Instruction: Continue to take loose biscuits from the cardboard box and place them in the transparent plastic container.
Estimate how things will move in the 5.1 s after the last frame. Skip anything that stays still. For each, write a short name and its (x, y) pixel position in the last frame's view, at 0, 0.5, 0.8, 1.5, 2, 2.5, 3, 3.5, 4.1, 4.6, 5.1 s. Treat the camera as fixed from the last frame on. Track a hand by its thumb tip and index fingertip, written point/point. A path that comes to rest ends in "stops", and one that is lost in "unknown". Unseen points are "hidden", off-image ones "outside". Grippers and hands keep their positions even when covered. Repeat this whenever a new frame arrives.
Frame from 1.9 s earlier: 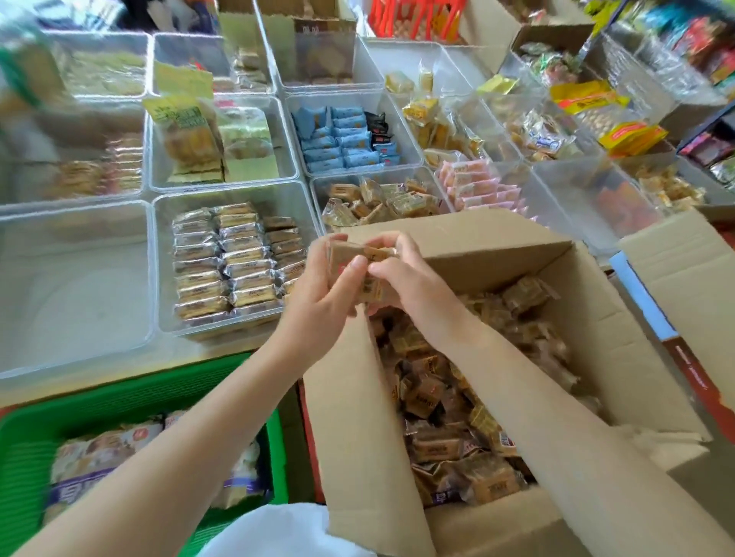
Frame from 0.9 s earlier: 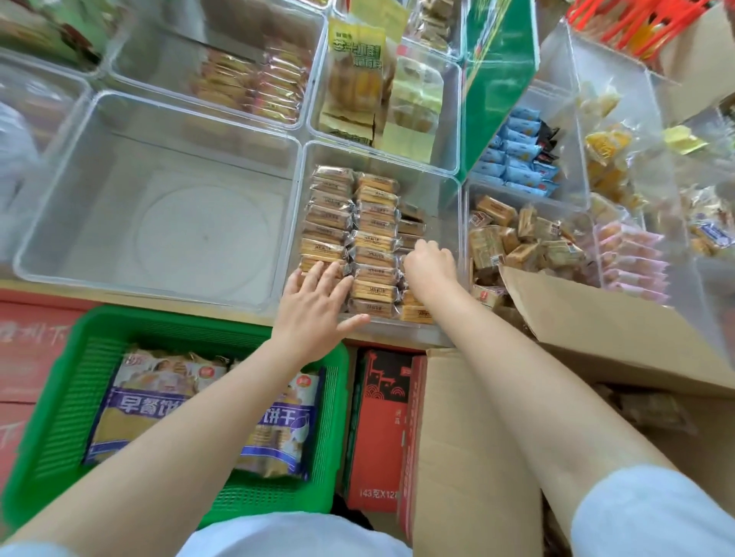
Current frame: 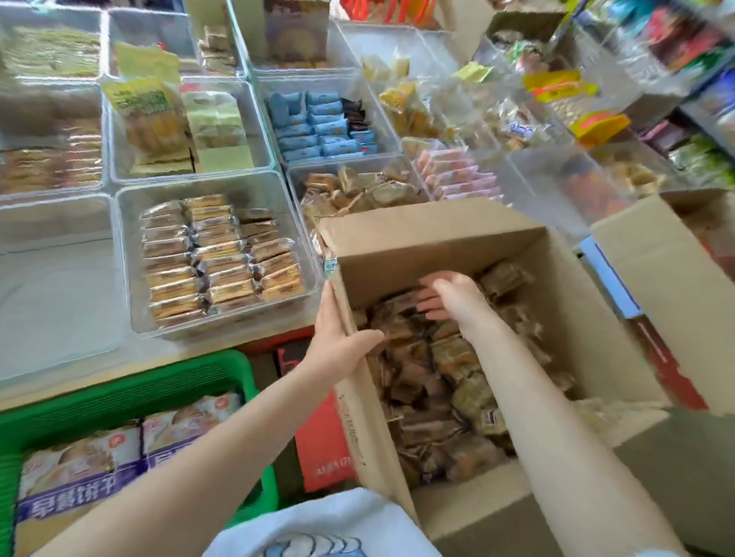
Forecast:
wrapped brown biscuit: (402, 303) (396, 323) (365, 260) (231, 223) (253, 241) (261, 247) (265, 256) (272, 242) stops
wrapped brown biscuit: hidden hidden hidden hidden hidden hidden hidden hidden (387, 332) (374, 333) (299, 249)
left hand: (384, 335)/(340, 273) (390, 331)/(345, 270) (357, 265)/(338, 236) (186, 262)/(189, 260) (218, 299)/(207, 278) (220, 300)/(207, 279) (233, 305)/(206, 278) (235, 302)/(216, 285) (362, 350)/(334, 276) (377, 346)/(341, 273) (298, 272)/(294, 256)
right hand: (431, 283)/(419, 284) (399, 302)/(387, 305) (374, 262)/(359, 201) (251, 220)/(240, 211) (265, 238)/(255, 235) (265, 250)/(257, 235) (249, 249)/(265, 242) (252, 243)/(242, 248) (394, 332)/(393, 329) (366, 353)/(375, 333) (288, 247)/(286, 236)

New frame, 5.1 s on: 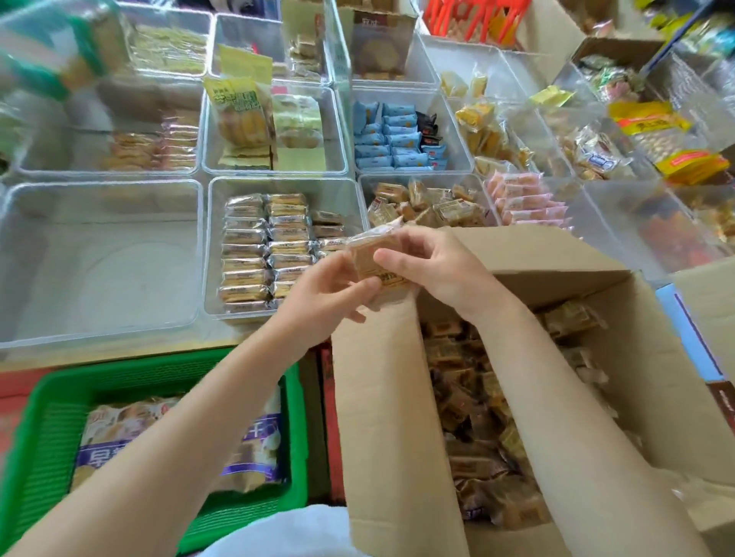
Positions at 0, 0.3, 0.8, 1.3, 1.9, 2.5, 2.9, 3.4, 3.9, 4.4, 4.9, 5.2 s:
wrapped brown biscuit: (378, 258) (330, 213) (323, 237) (333, 233) stops
wrapped golden biscuit: hidden hidden hidden hidden (428, 350) (472, 300) (335, 262) (330, 210) (329, 225) stops
wrapped golden biscuit: hidden hidden hidden hidden hidden hidden hidden hidden hidden hidden (501, 363) (508, 347)
left hand: (374, 281)/(372, 264) (293, 277)/(285, 250) (293, 307)/(276, 266) (306, 301)/(288, 271) (418, 345)/(414, 274) (432, 315)/(407, 276) (337, 256)/(333, 233) (262, 289)/(260, 276) (264, 289)/(261, 273) (434, 325)/(440, 320) (474, 381)/(455, 396) (463, 354)/(474, 339)
right hand: (371, 256)/(368, 243) (336, 222)/(331, 203) (337, 237)/(325, 234) (376, 247)/(365, 267) (425, 365)/(422, 364) (483, 291)/(468, 298) (340, 257)/(330, 231) (338, 204)/(333, 196) (321, 248)/(317, 236) (476, 290)/(468, 294) (502, 402)/(498, 360) (504, 353)/(507, 344)

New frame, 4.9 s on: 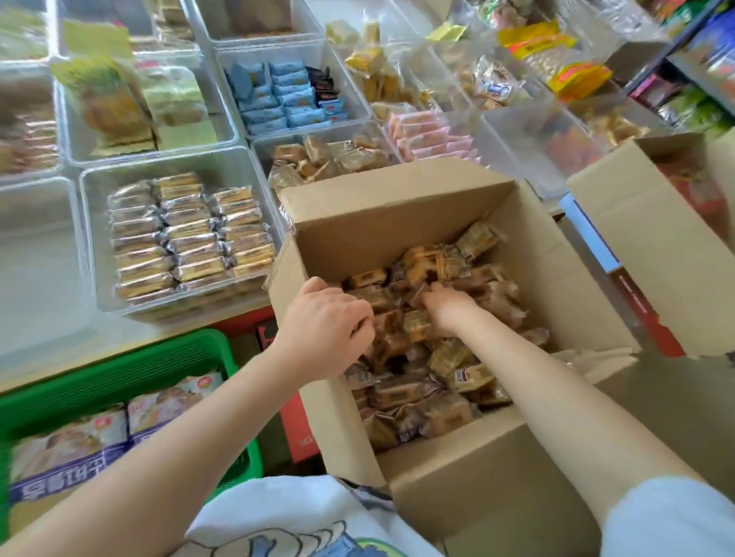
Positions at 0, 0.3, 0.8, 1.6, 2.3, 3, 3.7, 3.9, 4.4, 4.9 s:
wrapped golden biscuit: (423, 296) (407, 274) (196, 194) (217, 193) (226, 183) stops
wrapped golden biscuit: hidden hidden hidden hidden hidden (399, 321) (216, 229) (217, 207) (230, 176) (208, 182)
left hand: (370, 310)/(363, 330) (350, 286)/(362, 270) (201, 175)/(194, 184) (167, 263)/(166, 264) (313, 268)/(284, 236) (331, 295)/(297, 250) (166, 184)/(171, 211) (157, 207)/(153, 218) (158, 262)/(153, 261) (154, 264)/(155, 266)
right hand: (428, 331)/(422, 294) (401, 279)/(410, 272) (204, 213)/(196, 195) (234, 188)/(225, 183) (299, 153)/(285, 162) (390, 324)/(388, 306) (173, 237)/(174, 211) (196, 201)/(193, 187) (224, 161)/(220, 159) (191, 188)/(186, 189)

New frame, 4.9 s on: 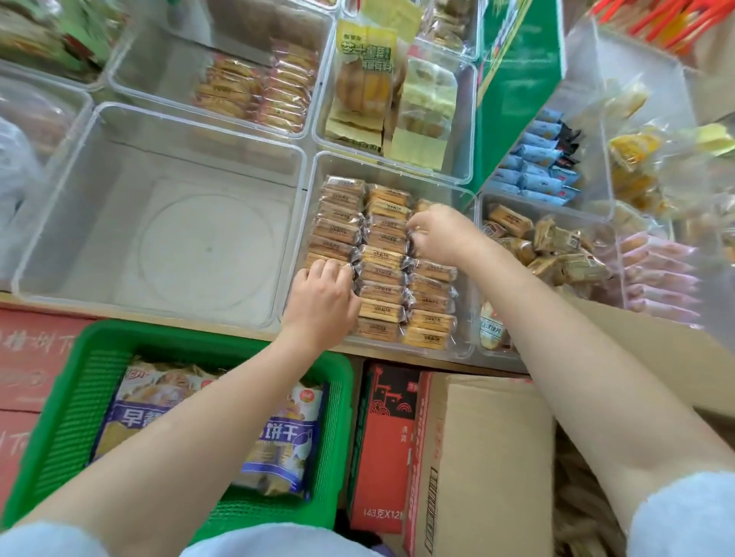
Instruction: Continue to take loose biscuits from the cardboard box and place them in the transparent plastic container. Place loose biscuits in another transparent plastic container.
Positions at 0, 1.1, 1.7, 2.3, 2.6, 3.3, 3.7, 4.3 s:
wrapped golden biscuit: (423, 214) (444, 213) (444, 213) hidden hidden hidden hidden hidden
wrapped brown biscuit: hidden (591, 472) (304, 386) (106, 284) (121, 288) (123, 283) stops
left hand: (349, 291)/(340, 283) (569, 515)/(582, 427) (277, 376)/(285, 349) (35, 339)/(25, 261) (35, 339)/(23, 260) (120, 333)/(143, 307) outside/(531, 552) outside
right hand: (423, 232)/(410, 223) (614, 477)/(597, 457) (306, 397)/(307, 364) (100, 293)/(105, 275) (99, 293)/(115, 283) (195, 327)/(178, 328) outside/(632, 556) (689, 538)/(684, 512)

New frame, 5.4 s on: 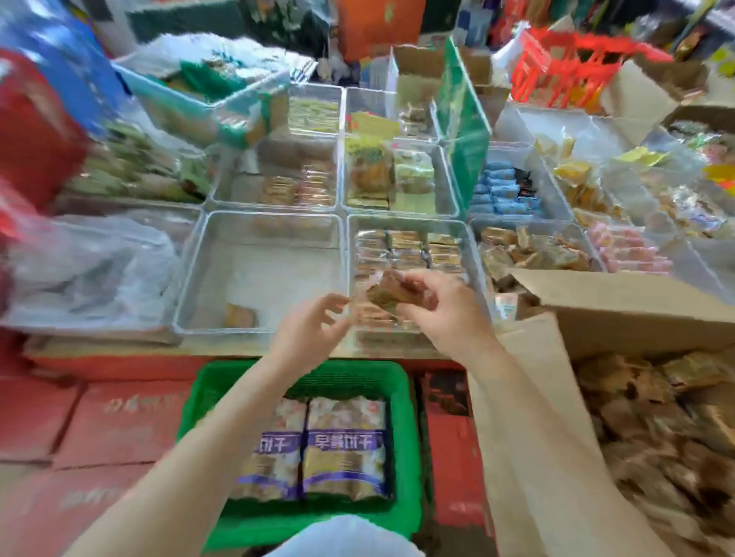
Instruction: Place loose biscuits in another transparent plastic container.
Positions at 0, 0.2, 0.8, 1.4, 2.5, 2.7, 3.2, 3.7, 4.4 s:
wrapped brown biscuit: (390, 293) (277, 289) (227, 312) (225, 322) hidden hidden hidden hidden (226, 318)
wrapped brown biscuit: hidden hidden hidden hidden hidden hidden (707, 534) (671, 424) (253, 291)
left hand: (340, 317)/(342, 301) (208, 325)/(206, 321) (196, 328)/(185, 297) (194, 325)/(184, 296) (603, 439)/(603, 439) (699, 471)/(690, 466) (686, 467)/(665, 457) (665, 407)/(638, 393) (199, 325)/(168, 295)
right hand: (389, 307)/(387, 279) (276, 300)/(278, 281) (221, 327)/(240, 303) (225, 326)/(231, 313) (665, 391)/(643, 394) (722, 466)/(717, 473) (710, 523)/(708, 519) (712, 404)/(659, 410) (251, 296)/(257, 281)

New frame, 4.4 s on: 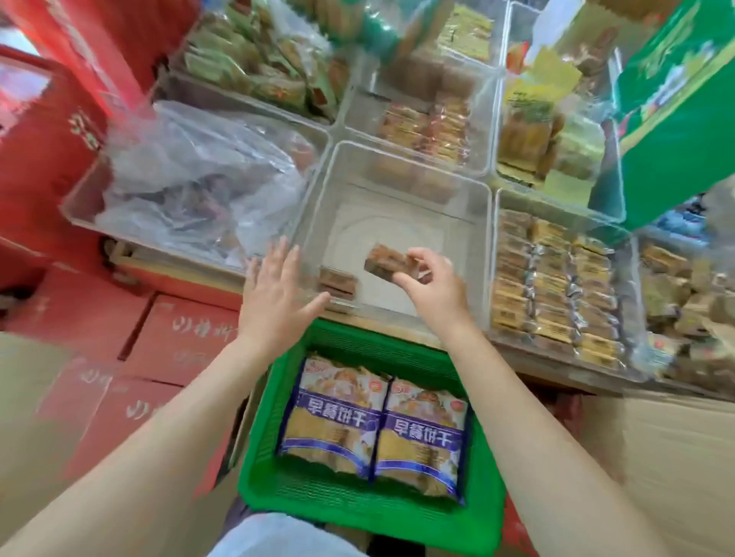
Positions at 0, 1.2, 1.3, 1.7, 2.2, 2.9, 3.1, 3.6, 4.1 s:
wrapped brown biscuit: (392, 264) (341, 269) stops
wrapped golden biscuit: hidden hidden hidden hidden (718, 525) outside (593, 375) (371, 244) (338, 256)
left hand: (328, 291)/(294, 243) (453, 355)/(447, 342) (563, 417)/(562, 401) outside outside outside (562, 391)/(562, 357) (306, 280)/(296, 238) (309, 284)/(305, 246)
right hand: (392, 272)/(400, 254) (518, 311)/(503, 314) (675, 371)/(647, 369) outside outside/(703, 515) outside (586, 392)/(584, 358) (374, 251)/(377, 236) (337, 259)/(341, 239)

